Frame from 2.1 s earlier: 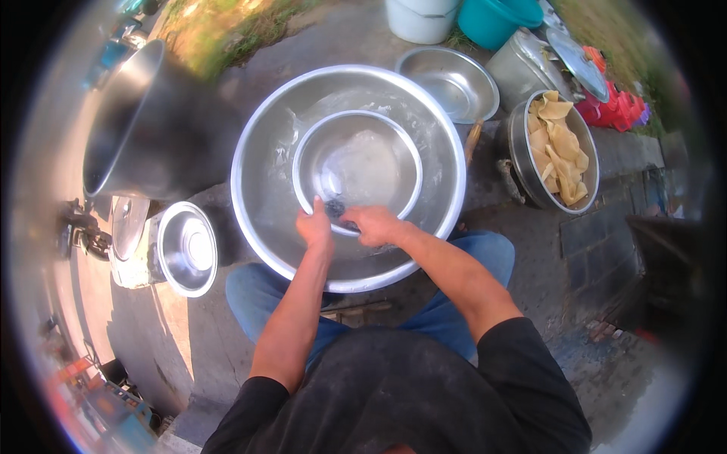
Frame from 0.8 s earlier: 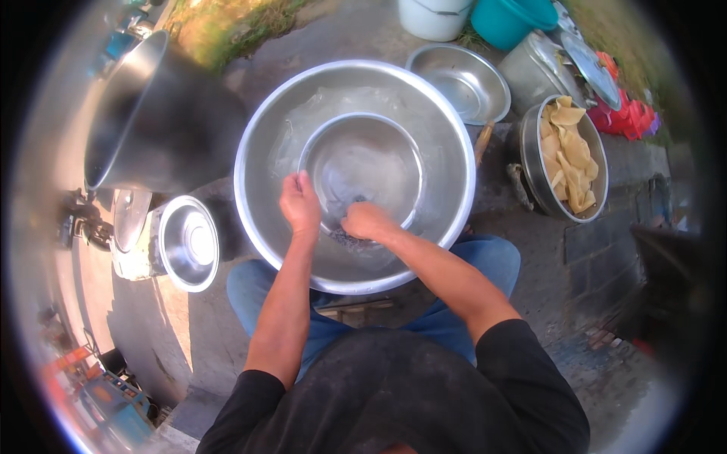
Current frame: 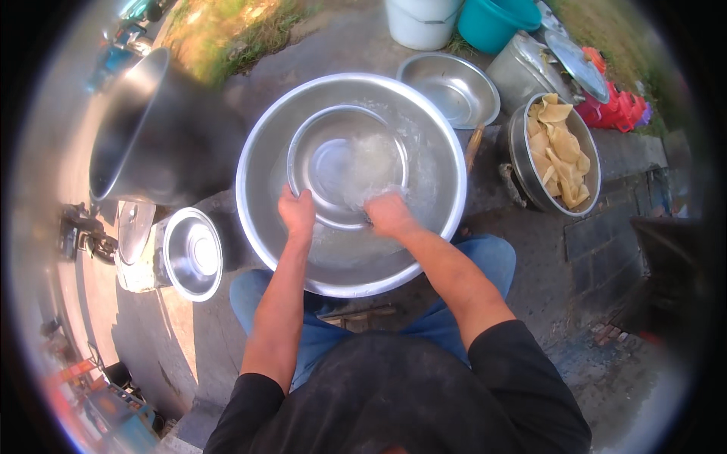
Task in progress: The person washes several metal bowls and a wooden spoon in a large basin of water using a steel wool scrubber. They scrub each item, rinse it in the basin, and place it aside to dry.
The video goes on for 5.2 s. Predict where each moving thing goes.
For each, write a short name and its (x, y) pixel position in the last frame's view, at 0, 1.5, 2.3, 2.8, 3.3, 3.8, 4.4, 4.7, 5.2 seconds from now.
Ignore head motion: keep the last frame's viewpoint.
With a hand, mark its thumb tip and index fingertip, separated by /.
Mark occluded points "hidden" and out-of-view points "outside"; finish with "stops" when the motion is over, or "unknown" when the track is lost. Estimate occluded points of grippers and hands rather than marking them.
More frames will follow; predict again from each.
steel bowl: (348, 167) (358, 181) (347, 160) (327, 180) (333, 170) (333, 176) (320, 167) (332, 172) (349, 165)
steel wool scrubber: (384, 195) (384, 211) (298, 154) (369, 163) (360, 160) (384, 168) (317, 145) (404, 204) (404, 204)
left hand: (306, 193)/(302, 182) (300, 188)/(287, 175) (284, 159)/(298, 169) (275, 188)/(291, 190) (286, 176)/(300, 188) (278, 182)/(301, 187) (278, 191)/(292, 186) (291, 200)/(302, 197) (307, 193)/(320, 189)
right hand: (369, 222)/(366, 214) (399, 214)/(389, 211) (303, 197)/(303, 171) (353, 185)/(367, 163) (345, 183)/(355, 157) (380, 137)/(380, 142) (323, 174)/(321, 155) (398, 171)/(406, 167) (380, 145)/(375, 148)

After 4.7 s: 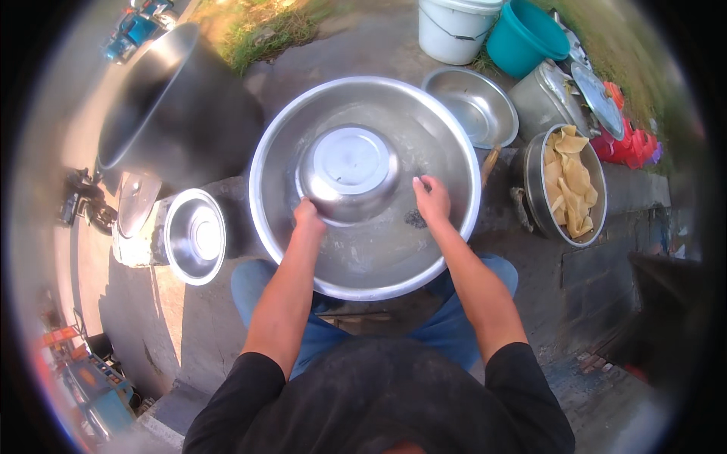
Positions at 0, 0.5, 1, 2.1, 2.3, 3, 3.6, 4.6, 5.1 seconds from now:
steel bowl: (348, 174) (368, 169) (346, 162) (381, 162) (343, 172) (377, 166) (383, 156) (457, 144) (491, 136)
stack of small steel bowls: (194, 236) (194, 236) (194, 236) (194, 236) (194, 236) (194, 236) (194, 236) (190, 222) (314, 161)
left hand: (303, 196)/(313, 194) (320, 191)/(333, 188) (311, 190)/(329, 177) (315, 148)/(338, 150) (287, 142)/(313, 141) (341, 193)/(342, 192) (250, 159)/(246, 151) (196, 261)/(195, 260) (275, 204)/(275, 204)
right hand: (415, 182)/(422, 179) (404, 155)/(398, 157) (349, 220)/(348, 218) (429, 189)/(418, 186) (367, 228)/(374, 220) (392, 225)/(425, 185) (441, 154)/(447, 153) (511, 158)/(509, 156) (545, 156)/(543, 154)

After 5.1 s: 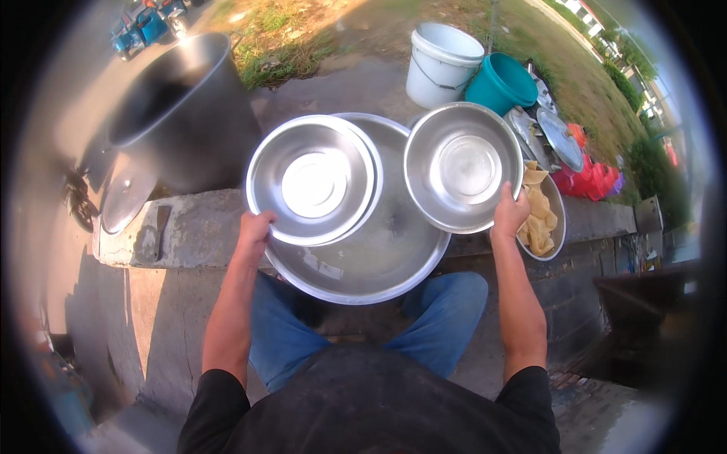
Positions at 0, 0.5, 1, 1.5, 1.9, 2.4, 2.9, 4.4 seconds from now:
steel bowl: (463, 168) (490, 180) (425, 205) (397, 194) (378, 185) (207, 176) hidden hidden
stack of small steel bowls: (312, 180) (344, 192) (367, 154) (386, 191) (367, 185) (204, 175) (168, 230) (186, 222)
left hand: (274, 214)/(274, 214) (313, 225)/(311, 226) (321, 193)/(320, 191) (338, 205)/(326, 204) (328, 218)/(332, 211) (203, 237)/(202, 232) (176, 261)/(180, 254) (151, 295)/(153, 294)
right hand: (508, 182)/(506, 181) (528, 198)/(531, 193) (459, 208)/(455, 206) (447, 214)/(439, 206) (449, 185)/(435, 180) (413, 189)/(400, 203) (474, 185)/(468, 185) (455, 156)/(453, 161)

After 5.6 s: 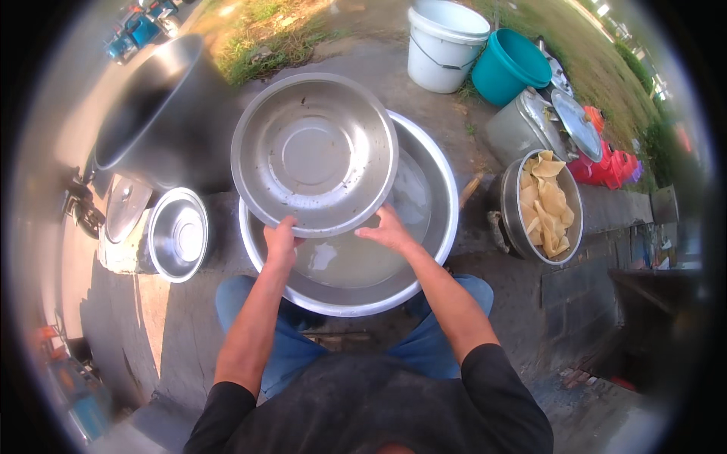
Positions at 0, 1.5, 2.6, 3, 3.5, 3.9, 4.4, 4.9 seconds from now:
steel wool scrubber: hidden (318, 214) (349, 210) (332, 227) (328, 226) (324, 224) (324, 221) (333, 231)
wide steel bowl: (315, 154) (358, 176) (339, 167) (339, 173) (339, 168) (350, 174) stops
left hand: (294, 219)/(292, 213) (301, 205)/(302, 204) (283, 199)/(282, 202) (296, 216)/(300, 219) (288, 205)/(288, 206) (307, 223)/(302, 219) (301, 215)/(290, 214) (306, 219)/(304, 221)
right hand: (360, 231)/(365, 207) (323, 230)/(325, 223) (356, 236)/(347, 216) (346, 248)/(338, 231) (347, 243)/(344, 230) (332, 252)/(327, 231) (331, 253)/(320, 224) (343, 255)/(336, 240)

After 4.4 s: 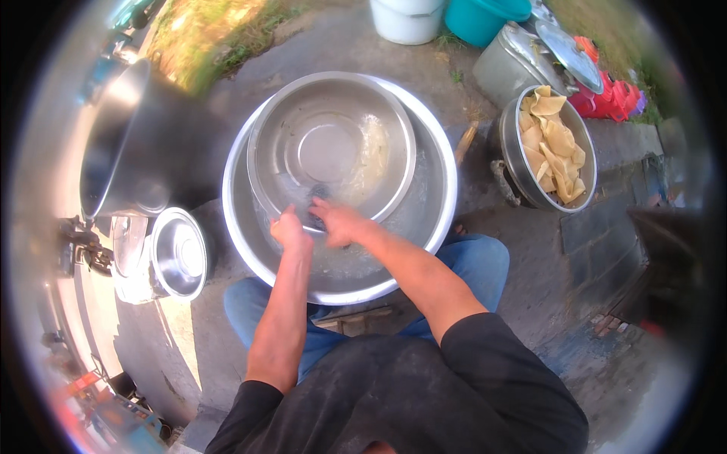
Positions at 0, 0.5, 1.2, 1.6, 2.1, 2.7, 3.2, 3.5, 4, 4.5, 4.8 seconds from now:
steel wool scrubber: (317, 204) (329, 212) (355, 196) (353, 195) (345, 216) (337, 215) (353, 217) (373, 218) (316, 199) (367, 149) (333, 194)
wide steel bowl: (331, 152) (333, 152) (330, 150) (334, 154) (337, 152) (342, 156) (335, 159) (332, 165) (342, 183) (346, 181) (344, 174)
left hand: (292, 204)/(282, 205) (299, 206)/(298, 208) (282, 200)/(282, 201) (292, 206)/(291, 205) (302, 208)/(304, 211) (301, 210)/(306, 212) (282, 203)/(288, 206) (260, 202)/(272, 207) (265, 201)/(275, 209) (272, 195)/(280, 202) (269, 187)/(276, 195)
right hand: (331, 236)/(314, 209) (344, 235)/(334, 222) (365, 223)/(352, 210) (367, 229)/(352, 209) (363, 231)/(346, 213) (356, 238)/(341, 219) (365, 236)/(351, 221) (370, 226)/(363, 210) (320, 235)/(313, 213) (358, 185)/(357, 162) (329, 230)/(327, 204)

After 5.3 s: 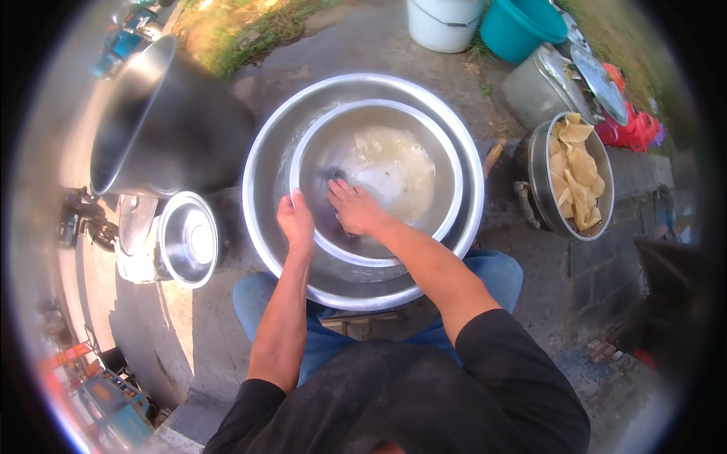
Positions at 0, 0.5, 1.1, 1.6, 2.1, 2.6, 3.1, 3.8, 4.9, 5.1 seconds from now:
steel wool scrubber: (336, 178) (406, 165) (382, 234) (356, 221) (341, 215) (346, 219) (384, 220) (360, 227) (396, 214) (361, 231)
wide steel bowl: (376, 182) (366, 170) (360, 166) (366, 163) (355, 157) (362, 161) (361, 160) (368, 166) stops
left hand: (296, 191)/(303, 198) (291, 177)/(297, 183) (283, 183)/(288, 195) (288, 177)/(293, 191) (316, 210)/(304, 204) (313, 208)/(303, 199) (311, 206)/(300, 198) (318, 214)/(305, 199) (304, 202)/(285, 181) (322, 216)/(303, 195)
right hand: (343, 214)/(331, 192) (398, 191)/(398, 177) (366, 220)/(369, 216) (356, 245)/(349, 226) (356, 238)/(347, 225) (360, 240)/(352, 226) (391, 232)/(383, 221) (374, 249)/(366, 235) (392, 236)/(388, 224) (371, 246)/(370, 233)

